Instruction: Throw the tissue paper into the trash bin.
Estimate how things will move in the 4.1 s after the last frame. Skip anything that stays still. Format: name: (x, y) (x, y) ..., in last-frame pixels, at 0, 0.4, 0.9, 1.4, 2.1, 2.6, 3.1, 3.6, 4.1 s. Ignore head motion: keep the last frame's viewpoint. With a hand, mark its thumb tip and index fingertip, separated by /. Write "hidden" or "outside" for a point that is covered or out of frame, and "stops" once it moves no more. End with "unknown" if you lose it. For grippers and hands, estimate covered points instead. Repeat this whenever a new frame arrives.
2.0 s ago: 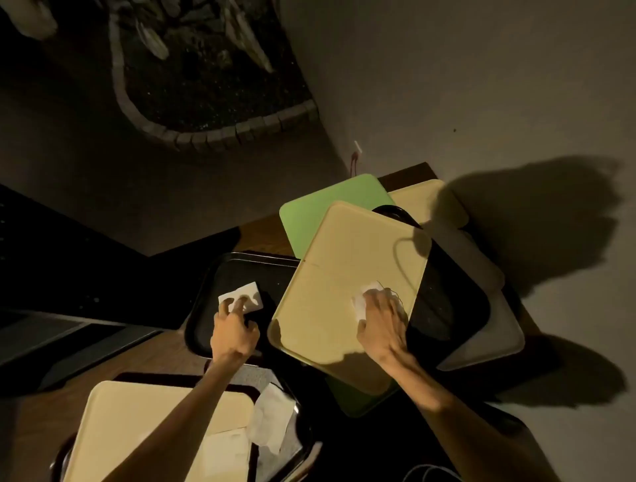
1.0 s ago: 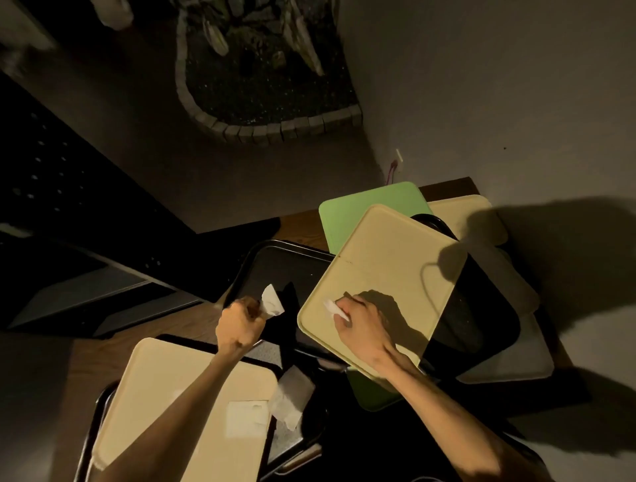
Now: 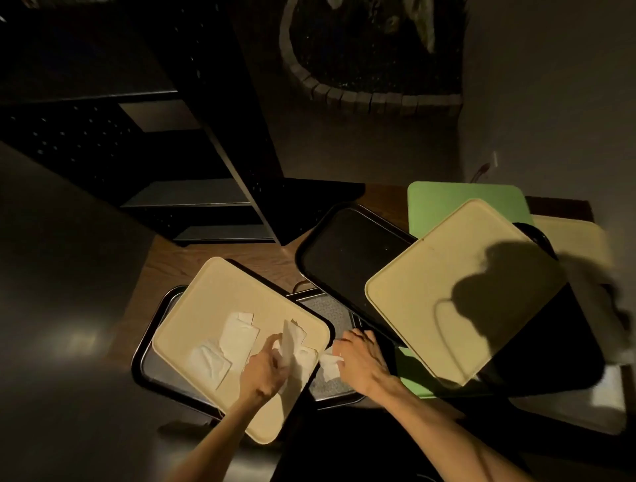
white tissue paper: (289, 343) (286, 349) (225, 356) (221, 354) (223, 352) (199, 345) (179, 334) (132, 332) (64, 353)
white tissue paper: (332, 364) (332, 354) (290, 343) (256, 338) (264, 350) (255, 331) (193, 328) (147, 329) (81, 351)
white tissue paper: (332, 368) (332, 361) (280, 350) hidden hidden hidden hidden hidden hidden
white tissue paper: (238, 336) (238, 336) (238, 336) (227, 346) (234, 353) (226, 339) hidden hidden hidden
white tissue paper: (210, 364) (210, 364) (210, 364) (221, 367) (216, 361) (193, 353) hidden hidden hidden
left hand: (288, 365)/(281, 337) (287, 363)/(274, 363) (216, 373)/(206, 365) (208, 359)/(190, 345) (201, 365)/(191, 363) (177, 354)/(175, 351) (141, 340)/(148, 332) (67, 341)/(82, 325) outside/(6, 352)
right hand: (342, 359)/(334, 347) (318, 352)/(318, 338) (264, 343)/(263, 330) (226, 340)/(231, 315) (238, 346)/(238, 334) (227, 335)/(236, 325) (139, 343)/(152, 305) (46, 344)/(80, 315) outside/(4, 343)

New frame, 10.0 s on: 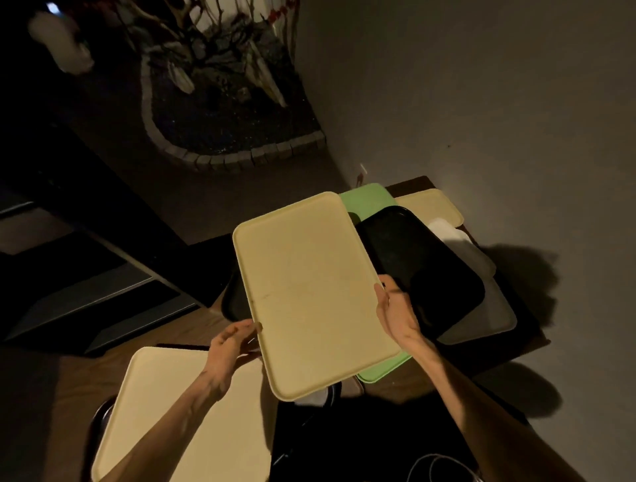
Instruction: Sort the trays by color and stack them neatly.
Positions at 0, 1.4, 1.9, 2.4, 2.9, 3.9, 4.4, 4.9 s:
yellow tray: (316, 294) (200, 427) (197, 430) (186, 436) outside outside outside outside
pale yellow tray: (184, 417) hidden hidden (189, 441) outside outside outside outside
black textured tray: (305, 391) (305, 391) (305, 391) (305, 391) (305, 391) (240, 421) (225, 427) (240, 422)
left hand: (253, 329)/(259, 327) outside outside outside outside outside outside outside
right hand: (382, 287)/(378, 284) (228, 357)/(230, 359) (228, 356)/(224, 349) (232, 359)/(229, 368) (200, 383)/(196, 381) (165, 394)/(183, 383) (140, 388)/(163, 385) (181, 394)/(193, 387)

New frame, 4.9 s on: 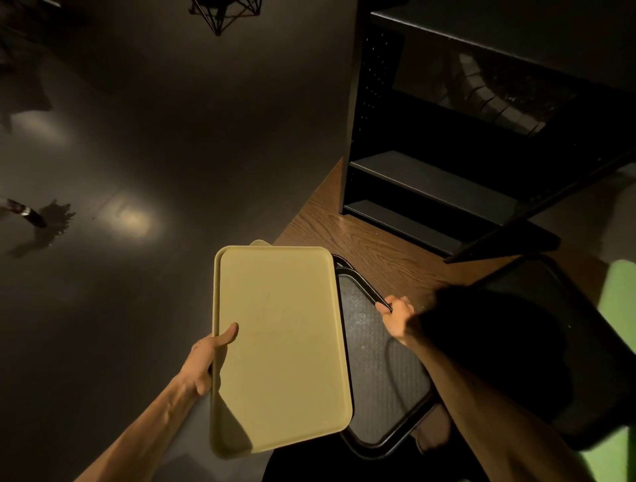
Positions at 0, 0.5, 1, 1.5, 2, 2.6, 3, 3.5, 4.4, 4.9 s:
yellow tray: (281, 348) (293, 338) (304, 335) (324, 323) (338, 328) (391, 254) stops
black textured tray: (376, 360) (388, 360) (418, 354) (461, 379) (458, 385) (385, 336) (357, 332) (353, 336) (351, 330) (342, 323)
black textured tray: (366, 348) (388, 366) (420, 367) (459, 391) (457, 395) (380, 341) (356, 336) (353, 338) hidden hidden
left hand: (240, 327)/(229, 348) (248, 321)/(244, 337) (266, 315)/(269, 316) (300, 292)/(285, 295) (323, 294)/(310, 299) (351, 306)/(353, 311) (320, 302)/(325, 299) (309, 304)/(318, 300) (308, 303)/(308, 303) (300, 295)/(300, 296)
right hand: (380, 310)/(388, 312) (392, 296)/(394, 295) (455, 306)/(462, 310) (543, 383)/(552, 382) (557, 385)/(543, 409) (466, 351)/(453, 368) (404, 375)/(410, 367) (397, 385)/(410, 373) (391, 376)/(406, 349) (384, 373)/(396, 338)

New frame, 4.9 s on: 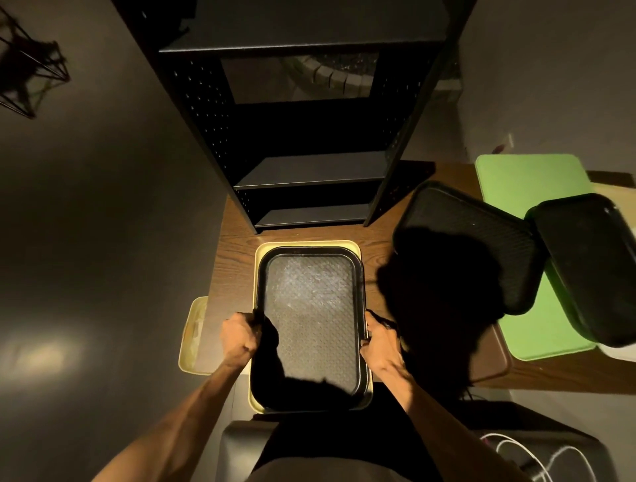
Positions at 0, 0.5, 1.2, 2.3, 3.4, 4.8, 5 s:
black textured tray: (310, 329) (310, 332) (280, 317) stops
black tray: (469, 248) (469, 248) (469, 248) (470, 246) (495, 271) (405, 330) (377, 337)
black tray: (590, 268) (590, 268) (590, 268) (608, 269) (567, 247) (407, 324) (378, 331)
left hand: (258, 329)/(259, 330) (266, 327)/(253, 318) (413, 271)/(412, 264) (472, 288)/(465, 293) (512, 256)/(498, 249) (365, 331)/(369, 320) (329, 321)/(339, 323)
right hand: (366, 348)/(360, 312) (362, 337)/(363, 314) (484, 267)/(486, 251) (577, 311)/(577, 272) (548, 278)/(538, 239) (453, 296)/(448, 279) (430, 310)/(427, 293)

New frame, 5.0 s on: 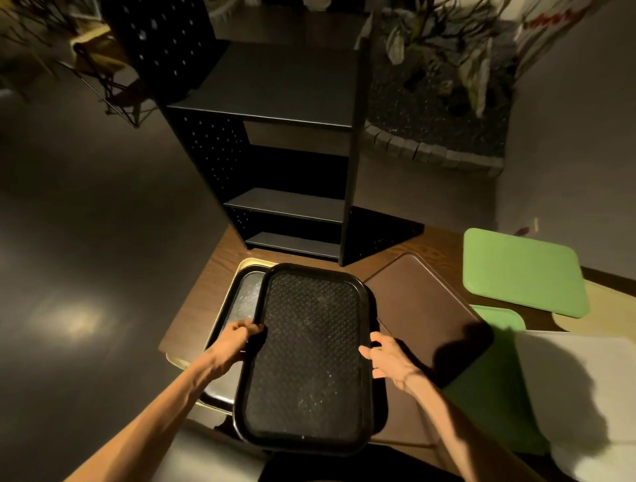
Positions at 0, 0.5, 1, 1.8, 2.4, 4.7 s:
black tray: (306, 362) (260, 345) (251, 337) hidden hidden hidden
black tray: (306, 356) (262, 342) (255, 337) (265, 332) stops
brown tray: (425, 316) (425, 316) (425, 316) (425, 316) (425, 316) (443, 342)
white tray: (581, 388) (581, 388) (581, 388) (581, 388) (581, 388) (621, 385)
left hand: (261, 330)/(269, 334) (221, 322)/(216, 327) (219, 318)/(216, 318) (254, 311)/(259, 297) (351, 339)/(355, 332) (418, 349)/(415, 347)
right hand: (360, 352)/(370, 338) (318, 358)/(322, 355) (304, 349)/(314, 338) (321, 327)/(329, 325) (420, 343)/(421, 341) (576, 422)/(574, 415)

